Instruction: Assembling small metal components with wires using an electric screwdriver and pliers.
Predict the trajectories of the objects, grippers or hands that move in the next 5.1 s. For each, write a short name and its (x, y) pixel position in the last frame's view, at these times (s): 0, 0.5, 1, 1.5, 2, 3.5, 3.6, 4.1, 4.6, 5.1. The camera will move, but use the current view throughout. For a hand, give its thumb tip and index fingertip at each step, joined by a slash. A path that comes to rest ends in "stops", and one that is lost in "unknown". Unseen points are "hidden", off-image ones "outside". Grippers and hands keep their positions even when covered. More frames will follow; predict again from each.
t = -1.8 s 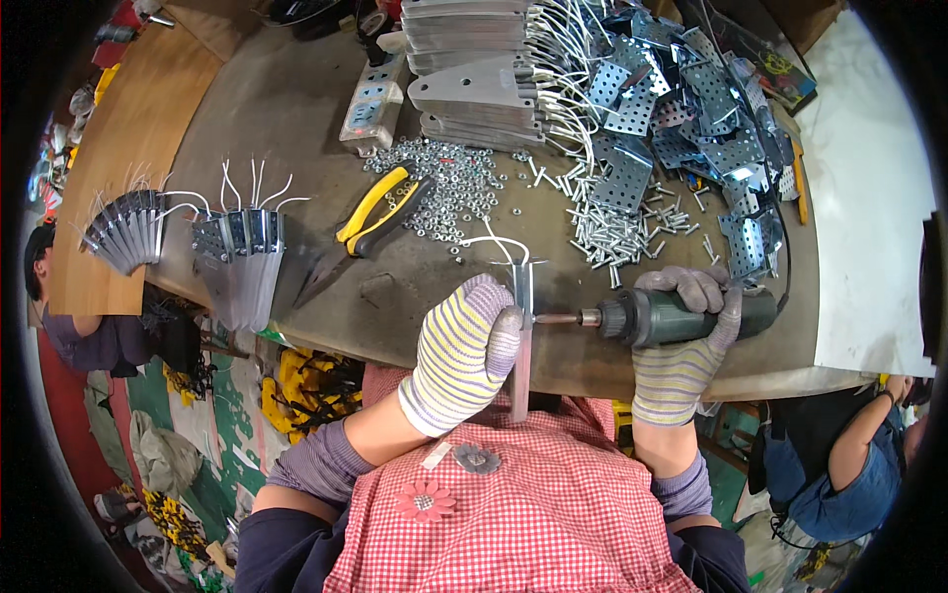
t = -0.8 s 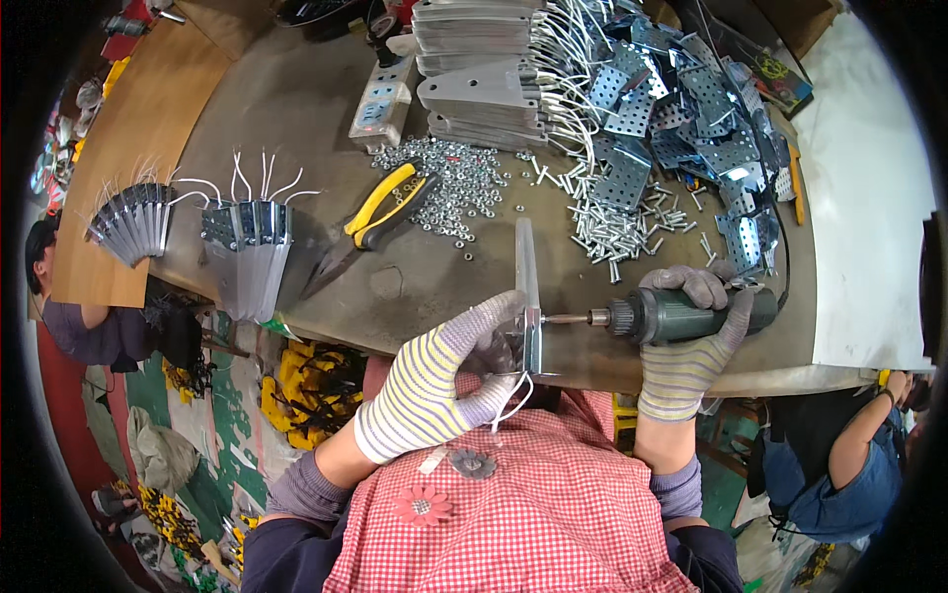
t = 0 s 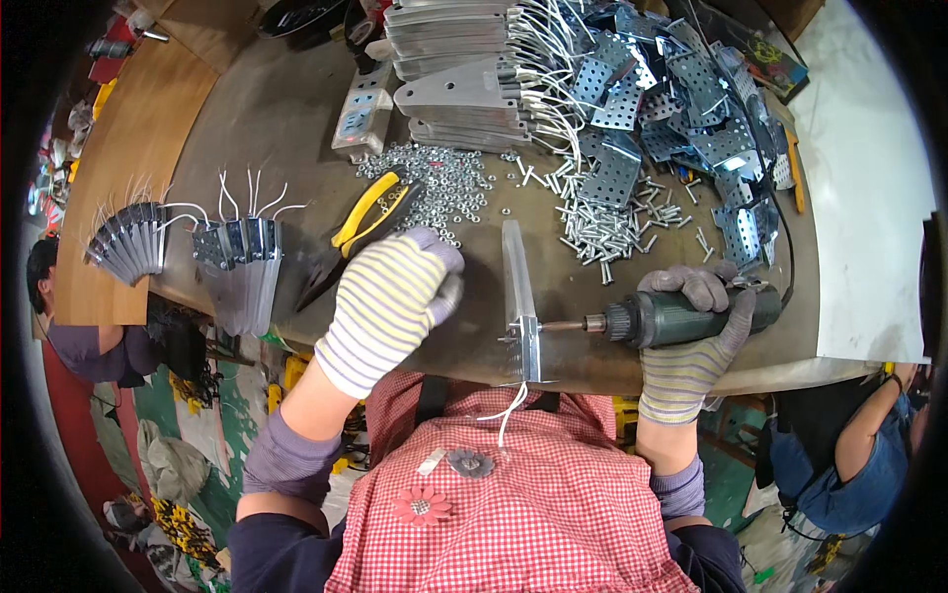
dark green electric screwdriver: (678, 317) (672, 308) (686, 308) (702, 309) (719, 310) (811, 219) (800, 219) (776, 267) (800, 279) (800, 279)
wired metal plate with brackets: (520, 307) (521, 302) (581, 320) (569, 324) (557, 329) (567, 347) (535, 357) (213, 274) (219, 274) (198, 279)
left hand: (445, 276)/(448, 269) (500, 326)/(491, 311) (566, 313)/(546, 290) (584, 296)/(566, 286) (552, 305)/(536, 292) (542, 314)/(560, 277) (489, 390)/(503, 312) (222, 266)/(160, 241) (244, 260)/(174, 244) (474, 126)/(472, 56)
right hand: (756, 296)/(739, 274) (753, 284)/(735, 269) (639, 180)/(607, 172) (477, 127)/(448, 117) (770, 219)/(746, 169) (795, 237)/(822, 223) (789, 235)/(814, 223) (752, 244)/(774, 215) (626, 287)/(630, 260) (600, 297)/(601, 287)

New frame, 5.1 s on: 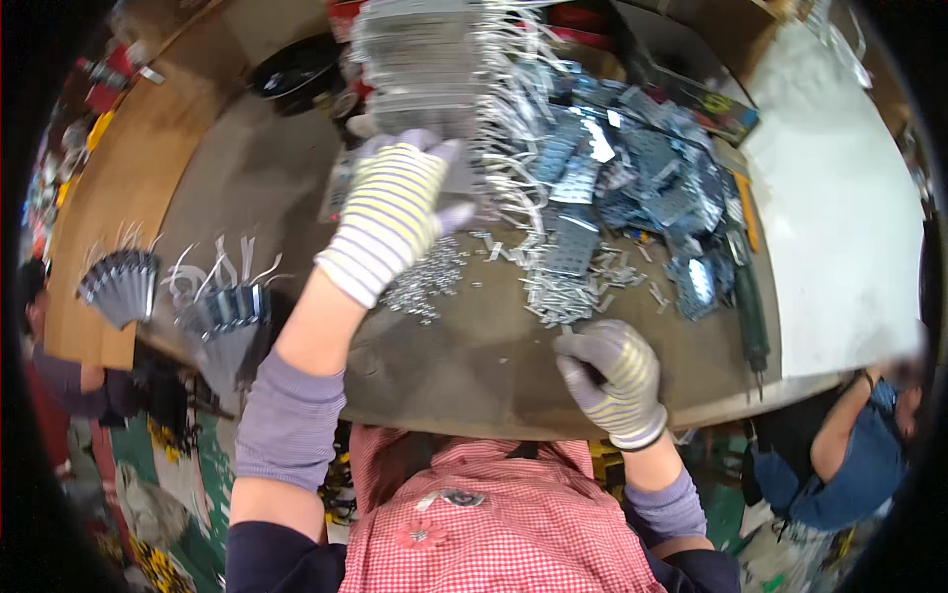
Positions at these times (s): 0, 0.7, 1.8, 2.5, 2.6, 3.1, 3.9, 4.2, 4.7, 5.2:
triangular metal plate with white wires: (452, 178) (481, 370) (453, 378) (449, 389) (453, 392) (477, 399) (504, 412) (510, 411) (633, 322) (619, 325)
perforated blue metal bracket: (696, 285) (703, 289) (469, 325) (461, 341) (465, 346) (493, 353) (503, 347) (503, 360) (651, 273) (629, 272)
small silver screws: hidden hidden hidden (572, 306) (570, 309) (532, 377) (509, 367) (502, 364) hidden hidden
left hand: (454, 206)/(453, 142) (397, 302)/(510, 331) (420, 316)/(481, 344) (421, 334)/(485, 360) (428, 338)/(486, 355) (454, 348)/(479, 340) (492, 376)/(513, 365) (499, 382)/(518, 364) (596, 279)/(601, 255) (503, 224)/(516, 200)
right hand: (567, 356)/(567, 347) (716, 291)/(723, 282) (618, 310)/(621, 291) (585, 332)/(583, 316) (590, 321)/(585, 305) (546, 383)/(561, 340) (534, 378)/(530, 336) (526, 386)/(509, 336) (611, 359)/(658, 298) (605, 356)/(653, 288)

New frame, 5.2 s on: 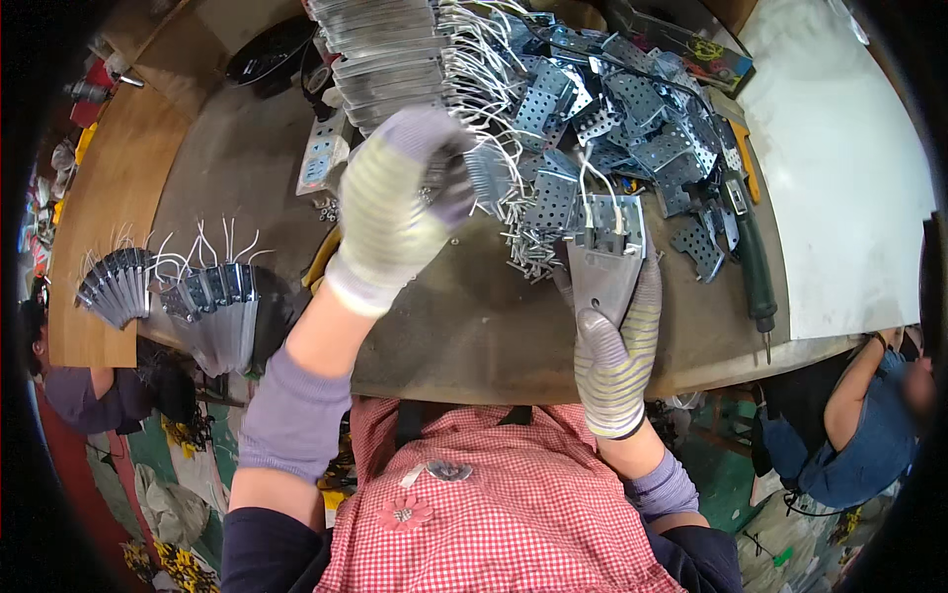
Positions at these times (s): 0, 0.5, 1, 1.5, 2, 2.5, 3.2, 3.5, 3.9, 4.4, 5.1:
dark green electric screwdriver: (754, 264) (754, 264) (754, 264) (754, 264) (756, 233) (627, 307) stops
triangular metal plate with white wires: (604, 279) (496, 343) (487, 344) (456, 351) (471, 356) stops
perforated blue metal bracket: (610, 219) (561, 250) (509, 282) (457, 314) (469, 315) (477, 315) (487, 313) (486, 310) (486, 310) (484, 310) (477, 314)
perforated blue metal bracket: (486, 175) (481, 280) (473, 288) (446, 315) (460, 316) (469, 315) (479, 314) (473, 312) stops
left hand: (463, 175)/(470, 147) (443, 266)/(459, 233) (437, 273)/(444, 241) (465, 350)/(438, 270) (473, 350)/(449, 275) (480, 356)/(441, 278) (490, 353)/(451, 269) (393, 309)/(392, 287) (396, 312)/(396, 293) (459, 342)/(449, 329) (462, 333)/(452, 326)
right hand: (589, 313)/(640, 236) (509, 380)/(503, 268) (497, 387)/(495, 278) (475, 408)/(478, 318) (749, 287)/(777, 251) (700, 273)/(669, 267) (694, 278)/(679, 255) (695, 276)/(677, 250) (694, 277)/(677, 252) (693, 279)/(680, 261) (694, 280)/(676, 262)

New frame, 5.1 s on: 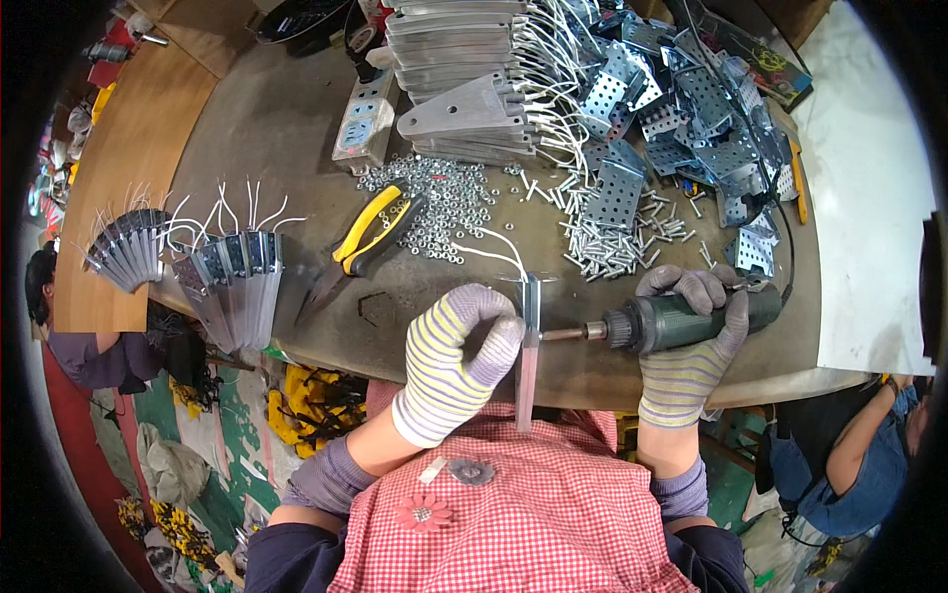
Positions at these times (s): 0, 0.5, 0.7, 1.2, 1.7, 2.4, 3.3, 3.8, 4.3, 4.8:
yellow and black pliers: (361, 242) (361, 242) (361, 242) (371, 232) (428, 314) (523, 362) (347, 259) stops
triangular metal plate with white wires: (529, 350) (528, 351) (528, 353) (529, 354) (529, 354) hidden (499, 353) (510, 305) stops
perforated blue metal bracket: (535, 307) (536, 306) (536, 307) (536, 311) (536, 311) hidden hidden (523, 352) stops
perforated blue metal bracket: (526, 307) (526, 306) (526, 308) (526, 310) (526, 310) hidden (472, 341) (512, 353) stops
left hand: (515, 325)/(504, 317) (526, 333)/(519, 323) (529, 335)/(520, 324) (383, 246)/(371, 226) (533, 316)/(493, 146) (624, 380)/(654, 287) (469, 305)/(476, 252) (492, 388)/(502, 299) (452, 270)/(449, 259) (481, 333)/(477, 317)

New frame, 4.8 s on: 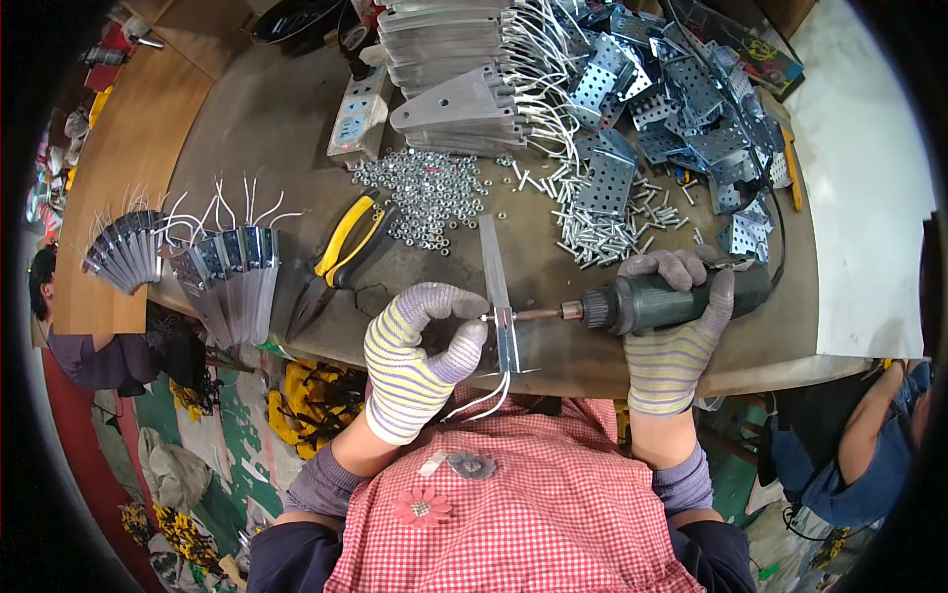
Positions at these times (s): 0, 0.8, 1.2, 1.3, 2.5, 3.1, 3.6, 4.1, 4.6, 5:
dark green electric screwdriver: (664, 299) (662, 298) (662, 298) (662, 297) (663, 296) (668, 298) (662, 295) (779, 285) (798, 246) (793, 249)
yellow and black pliers: (341, 255) (341, 255) (341, 255) (341, 255) (375, 289) (468, 299) (361, 224) (347, 242) stops
triangular metal plate with white wires: (499, 296) (498, 297) (501, 297) (501, 296) (499, 301) (499, 301) (499, 301) (326, 410) (200, 306) (182, 303)
perforated blue metal bracket: (501, 345) (502, 349) (507, 346) (507, 345) (500, 346) (500, 346) (500, 346) (329, 378) (186, 284) (167, 283)
left hand: (475, 323)/(470, 306) (500, 314)/(486, 313) (507, 310)/(489, 308) (506, 309)/(490, 307) (442, 283)/(380, 70) (608, 335)/(592, 214) (386, 219)/(369, 186) (344, 373)/(327, 325) (226, 293)/(181, 303) (353, 289)/(279, 213)
right hand: (739, 280)/(714, 258) (735, 277)/(708, 253) (733, 273)/(709, 253) (735, 272)/(709, 257) (729, 269)/(702, 243) (726, 271)/(697, 251) (732, 268)/(698, 235) (809, 286)/(791, 240) (795, 294)/(818, 244) (787, 290)/(813, 251)

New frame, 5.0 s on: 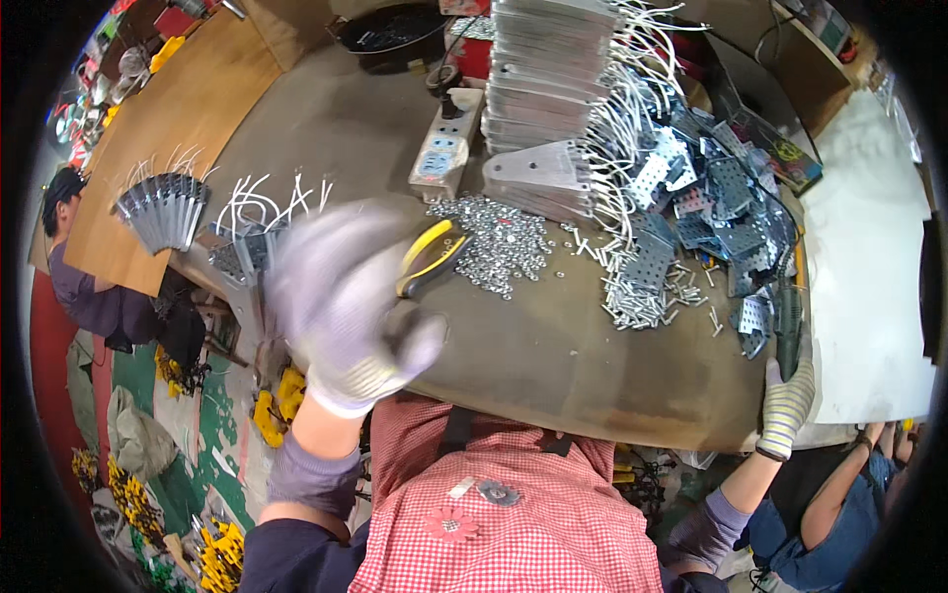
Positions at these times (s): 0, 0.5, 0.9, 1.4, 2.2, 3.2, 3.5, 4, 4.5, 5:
dark green electric screwdriver: (789, 329) (789, 323) (790, 335) (792, 358) stops
triangular metal plate with white wires: (535, 165) (556, 184) (561, 276) (584, 352) (559, 392) (550, 378) (549, 379) (565, 387) (574, 400) (684, 340)
perforated blue metal bracket: hidden hidden (742, 272) (687, 357) (572, 337) (563, 317) (564, 324) (582, 327) (592, 332) (698, 297)
small silver screws: hidden hidden hidden hidden (657, 294) (630, 334) (615, 354) (631, 349) hidden hidden
left hand: (454, 312)/(407, 229) (554, 215)/(553, 128) (573, 247)/(584, 249) (603, 347)/(609, 319) (566, 348)/(589, 345) (557, 326)/(580, 333) (557, 340)/(569, 335) (565, 349)/(585, 339) (570, 373)/(586, 347) (661, 355)/(677, 292)
right hand: (780, 365)/(807, 332) (790, 347)/(815, 323) (760, 263)/(744, 228) (706, 354)/(712, 336) (679, 312)/(665, 291) (681, 312)/(679, 255) (627, 365)/(651, 280) (632, 355)/(643, 325) (580, 362)/(598, 346) (654, 360)/(703, 300)

